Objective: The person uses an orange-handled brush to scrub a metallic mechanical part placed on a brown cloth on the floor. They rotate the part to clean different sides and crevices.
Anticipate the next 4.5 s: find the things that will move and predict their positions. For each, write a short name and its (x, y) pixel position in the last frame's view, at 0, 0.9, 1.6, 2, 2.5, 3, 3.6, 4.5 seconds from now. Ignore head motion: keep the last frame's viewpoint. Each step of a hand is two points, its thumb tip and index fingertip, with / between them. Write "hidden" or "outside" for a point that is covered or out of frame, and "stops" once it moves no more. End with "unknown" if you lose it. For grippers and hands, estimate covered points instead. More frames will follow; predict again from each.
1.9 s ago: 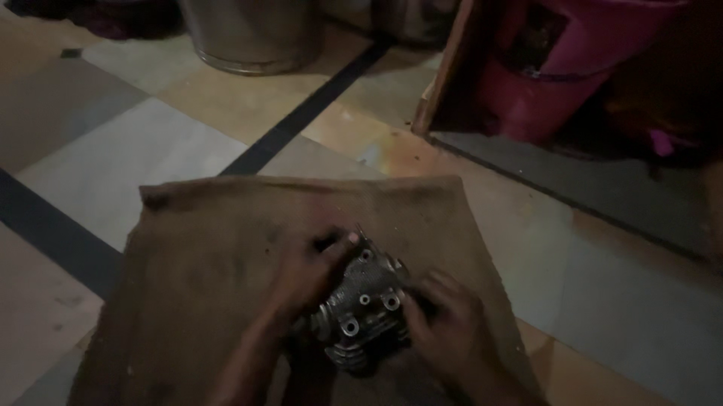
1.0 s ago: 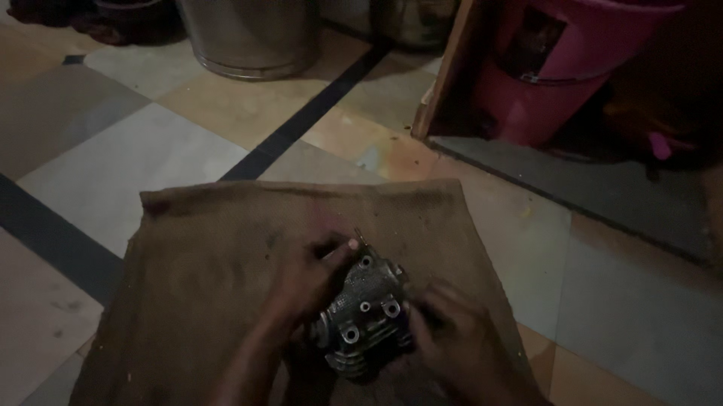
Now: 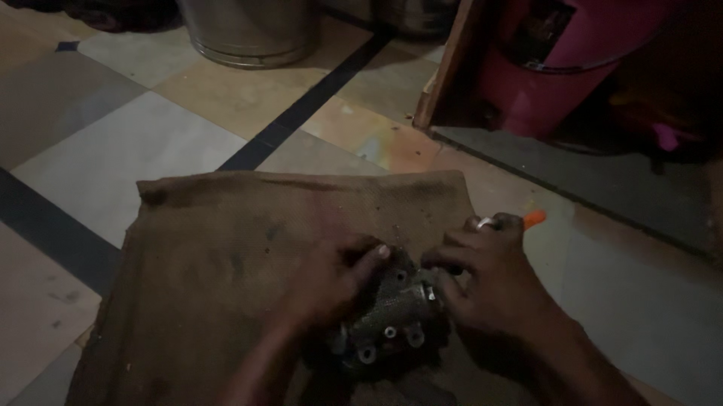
orange-handled knife: (529, 221) (547, 243) (551, 251) (525, 257) (525, 272) (554, 304) (532, 326) (542, 305)
right hand: (444, 284)/(423, 264) (444, 304)/(421, 276) (445, 303)/(426, 279) (434, 321)/(422, 303) (418, 300)/(416, 279) (424, 302)/(426, 295) (415, 290)/(412, 270) (421, 300)/(414, 283)

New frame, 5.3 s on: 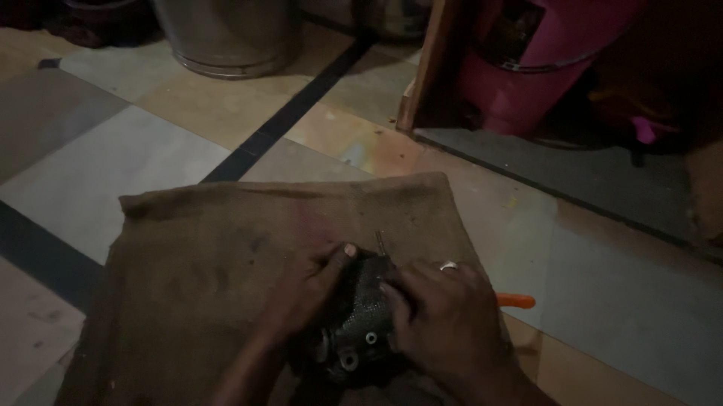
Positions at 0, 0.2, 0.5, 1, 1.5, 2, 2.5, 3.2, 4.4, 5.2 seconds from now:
orange-handled knife: (508, 300) (522, 288) (503, 267) (501, 253) (498, 250) (481, 243) (485, 251) (492, 251) (499, 270) (480, 259)
left hand: (351, 245)/(363, 258) (348, 246)/(363, 263) (349, 243)/(366, 261) (356, 250)/(365, 272) (336, 238)/(348, 260) (345, 243)/(356, 265) (347, 243)/(360, 266) (341, 242)/(357, 261) (347, 246)/(360, 264) (347, 245)/(359, 260)
right hand: (390, 294)/(395, 284) (402, 283)/(408, 275) (396, 301)/(391, 281) (408, 296)/(388, 277) (416, 314)/(395, 302) (415, 299)/(390, 285) (404, 299)/(391, 284) (403, 306)/(387, 289) (418, 307)/(388, 283) (394, 318)/(371, 298)

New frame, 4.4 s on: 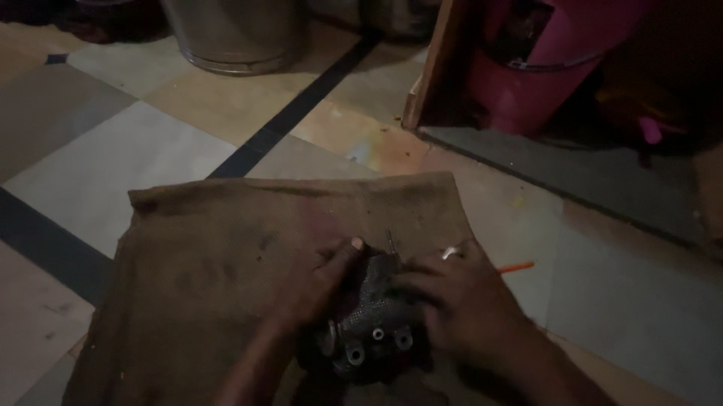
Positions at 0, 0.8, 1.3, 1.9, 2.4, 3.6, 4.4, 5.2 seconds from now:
metal engine cylinder head: (373, 317) (373, 321) (367, 320) (371, 295) (367, 280) (369, 293) stops
orange-handled knife: (508, 268) (490, 257) (466, 254) (531, 281) (482, 300) (491, 226) (489, 226) (482, 229)
left hand: (356, 242)/(369, 261) (356, 241)/(367, 257) (342, 237)/(360, 254) (327, 238)/(344, 231) (360, 331)/(314, 226) (369, 339)/(327, 250) stops
right hand: (426, 304)/(397, 280) (402, 315)/(380, 294) (408, 312)/(376, 289) (527, 215)/(505, 181) (419, 275)/(409, 276) (420, 255)/(413, 257) (413, 257)/(409, 260) (410, 263)/(406, 270)

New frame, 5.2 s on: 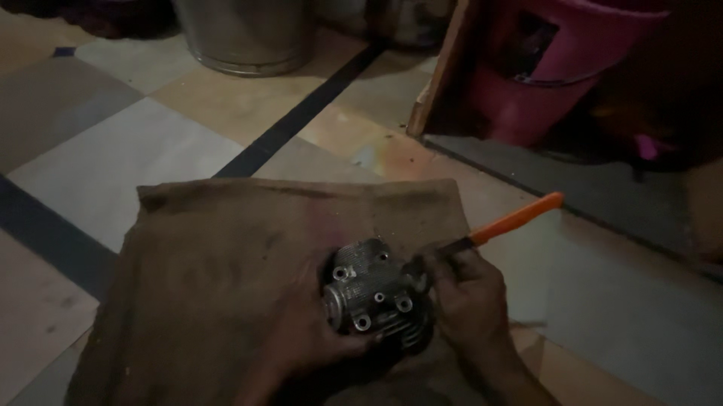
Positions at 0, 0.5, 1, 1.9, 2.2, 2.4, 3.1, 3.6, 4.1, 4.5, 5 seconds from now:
orange-handled knife: (486, 235) (464, 238) (475, 237) (485, 236) (470, 236) (487, 237) (490, 237) (487, 265) (480, 246) (470, 245) (472, 243)
right hand: (416, 265)/(411, 272) (416, 262)/(409, 268) (417, 256)/(410, 264) (423, 263)/(415, 269) (426, 259)/(418, 264) (421, 258)/(418, 265) (431, 251)/(426, 259) (419, 279)/(420, 278) (412, 263)/(414, 263) (407, 262)/(409, 262) (409, 268)/(409, 270)

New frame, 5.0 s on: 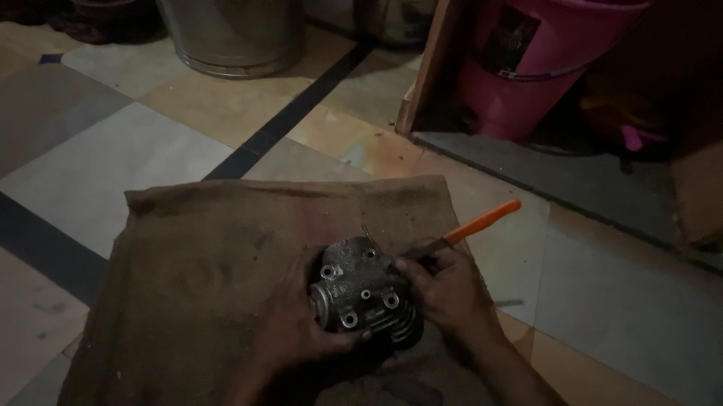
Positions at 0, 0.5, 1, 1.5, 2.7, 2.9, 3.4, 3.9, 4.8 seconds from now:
metal engine cylinder head: (361, 293) (359, 292) (360, 295) (351, 289) (341, 283) stops
orange-handled knife: (459, 236) (459, 233) (460, 235) (436, 276) (397, 236) (399, 236) (396, 239) (406, 240) (398, 239)
right hand: (397, 263)/(397, 265) (401, 256)/(402, 259) (400, 259)/(402, 260) (366, 289)/(373, 281) (352, 278)/(353, 271) (353, 278)/(351, 272) (355, 283)/(351, 277) (357, 278)/(354, 271) (355, 275)/(353, 271)

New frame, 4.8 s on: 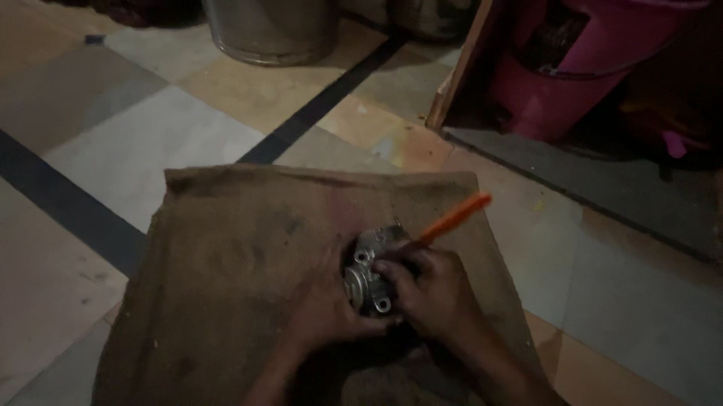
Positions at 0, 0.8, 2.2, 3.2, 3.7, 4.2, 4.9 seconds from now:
metal engine cylinder head: (371, 274) (369, 275) (392, 277) (392, 279) (395, 279) (390, 280) (387, 276)
orange-handled knife: (432, 235) (426, 239) (500, 245) (530, 283) (483, 289) (469, 245) (469, 239)
right hand: (387, 268)/(385, 263) (376, 274)/(376, 266) (512, 302)/(518, 292) (520, 253)/(498, 225) (434, 269)/(427, 258) (407, 250)/(413, 248) (409, 255)/(415, 255)

